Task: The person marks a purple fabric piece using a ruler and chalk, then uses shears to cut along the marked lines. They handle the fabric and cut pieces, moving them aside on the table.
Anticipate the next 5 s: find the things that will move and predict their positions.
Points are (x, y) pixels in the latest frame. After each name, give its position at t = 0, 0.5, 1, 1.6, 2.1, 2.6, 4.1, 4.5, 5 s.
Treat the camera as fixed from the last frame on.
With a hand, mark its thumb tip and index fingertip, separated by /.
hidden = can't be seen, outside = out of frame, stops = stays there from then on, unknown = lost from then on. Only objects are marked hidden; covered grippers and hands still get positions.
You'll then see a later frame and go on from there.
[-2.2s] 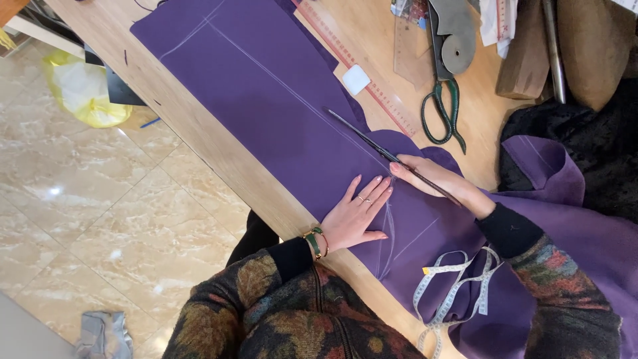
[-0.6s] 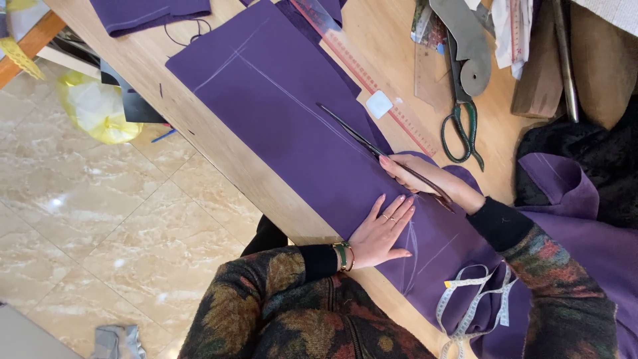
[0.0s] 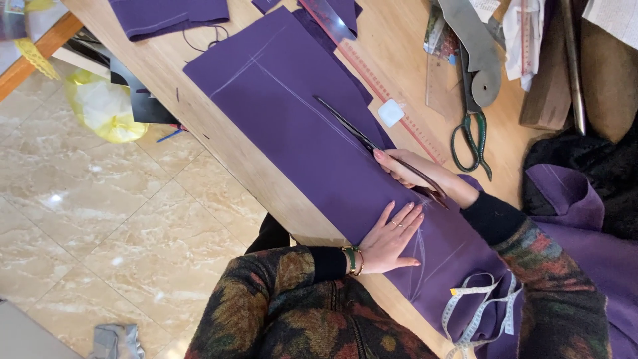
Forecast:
red-handled tailor's shears: (377, 151) (358, 135) (343, 119) (331, 108) (330, 107) (321, 102) (301, 107) (325, 161) (287, 245)
left hand: (418, 263)/(423, 214) (419, 266)/(422, 215) (419, 267)/(421, 215) (418, 265)/(420, 214) (415, 263)/(420, 214) (332, 166)/(334, 143) (262, 121)/(247, 102) (262, 123)/(242, 102) (246, 114)/(231, 92)
right hand: (374, 149)/(388, 170) (356, 134)/(371, 156) (340, 120)/(355, 143) (325, 111)/(343, 132) (325, 110)/(342, 131) (315, 105)/(335, 125) (298, 103)/(313, 134) (329, 159)/(320, 186) (288, 250)/(272, 253)

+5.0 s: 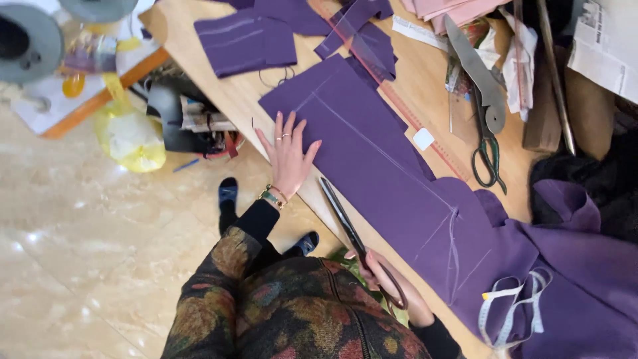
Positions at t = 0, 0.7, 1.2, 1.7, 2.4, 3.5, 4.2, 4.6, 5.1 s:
red-handled tailor's shears: (360, 247) (252, 192) (248, 154) (243, 136) (244, 135) (252, 124) (260, 115) (262, 117) (265, 128)
left hand: (317, 137)/(303, 120) (283, 102)/(276, 92) (278, 109)/(278, 87) (276, 108)/(279, 86) (276, 108)/(278, 85) (275, 111)/(278, 88) (276, 108)/(279, 86) stops
right hand: (365, 251)/(343, 257) (262, 204)/(245, 200) (250, 166)/(233, 160) (241, 142)/(227, 143) (242, 141)/(223, 144) (255, 128)/(232, 136) (264, 118)/(240, 130) (266, 122)/(242, 133) (274, 140)/(247, 138)

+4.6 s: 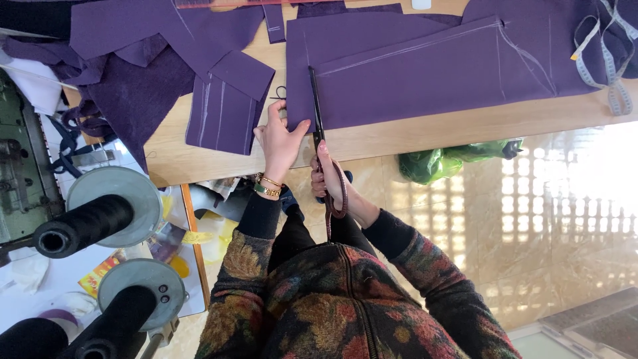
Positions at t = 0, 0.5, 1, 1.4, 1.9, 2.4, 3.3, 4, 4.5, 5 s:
red-handled tailor's shears: (321, 143) (329, 146) (438, 146) (479, 103) outside outside outside stops
chalk-marked purple sleeve piece: (424, 81) (424, 81) (424, 81) (424, 81) (424, 81) (436, 75) (438, 83) (407, 95) (387, 110) (393, 122)
left hand: (310, 122)/(288, 103) (308, 118)/(286, 101) (318, 94)/(279, 66) (381, 97)/(373, 77) (381, 70)/(372, 49) (377, 67)/(372, 61) (411, 121)/(394, 97) (357, 115)/(322, 98) (302, 107)/(280, 90) (442, 94)/(409, 74)
right hand: (321, 141)/(313, 167) (338, 144)/(318, 165) (439, 157)/(411, 158) (472, 111)/(459, 118) outside outside (457, 103)/(458, 99) (450, 63)/(451, 41) (439, 130)/(425, 128) outside

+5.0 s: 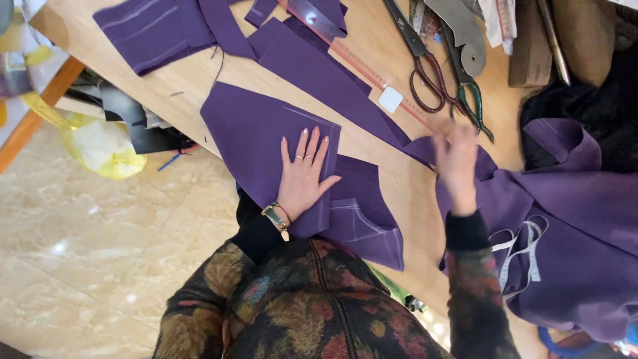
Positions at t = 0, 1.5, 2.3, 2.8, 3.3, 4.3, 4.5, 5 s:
red-handled tailor's shears: (419, 52) (387, 155) (381, 152) (381, 152) (364, 145) (350, 138) stops
left hand: (343, 177)/(328, 137) (341, 158)/(345, 154) stops
right hand: (431, 137)/(439, 120) (399, 158)/(382, 171) (386, 158)/(370, 154) (384, 158)/(370, 153) (368, 148)/(356, 158) (351, 141)/(356, 154) (347, 141)/(355, 152) (345, 143)/(359, 151)

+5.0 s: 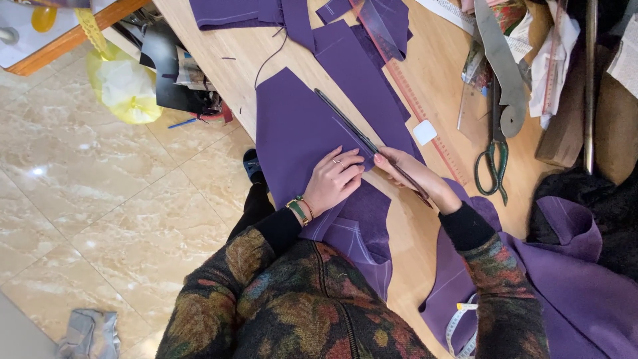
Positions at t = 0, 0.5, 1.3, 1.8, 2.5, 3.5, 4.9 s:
red-handled tailor's shears: (375, 151) (459, 104) (463, 106) (463, 106) (463, 106) hidden (459, 176)
chalk-marked purple sleeve piece: (305, 148) (305, 148) (308, 190) (321, 182) (550, 52) (477, 49) (469, 61)
left hand: (359, 170)/(364, 169) (362, 185)/(365, 164) (261, 135)/(262, 136) (245, 80)/(243, 87) outside outside (367, 158)/(388, 149)
right hand: (370, 158)/(379, 170) (439, 117)/(463, 111) (353, 227)/(360, 203) (370, 250)/(384, 238) outside (430, 152)/(446, 143) (470, 181)/(496, 166)

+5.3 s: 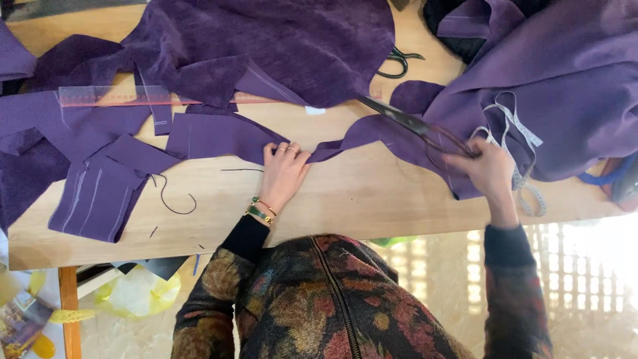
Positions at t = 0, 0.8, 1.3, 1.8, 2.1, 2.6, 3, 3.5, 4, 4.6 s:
red-handled tailor's shears: (421, 128) (374, 209) (372, 186) (372, 94) (356, 33) (397, 18) (397, 13) (400, 20) stops
long purple fabric offcut: (234, 138) (225, 147) (212, 146) (136, 156) (102, 149) (65, 143) (62, 144) (63, 145) (64, 146) (82, 179)
white square tailor's chalk: (315, 110) (315, 110) (315, 110) (315, 110) (315, 110) (315, 110) (315, 110) (304, 118) (284, 136) (121, 257)
left hand: (311, 163)/(307, 158) (311, 173)/(310, 171) (274, 160)/(274, 159) (103, 147)/(55, 142) (201, 146)/(182, 128) (141, 129)/(118, 116) (139, 130)/(116, 117) (143, 133)/(118, 117) (141, 142)/(125, 130) (140, 248)/(132, 245)
right hand: (441, 163)/(465, 153) (394, 213)/(372, 228) (386, 192)/(361, 190) (363, 107)/(363, 93) (353, 54)/(357, 22) (396, 41)/(404, 11) (400, 33)/(404, 7) (315, 121)/(323, 108) (297, 131)/(303, 124) (207, 218)/(201, 203)

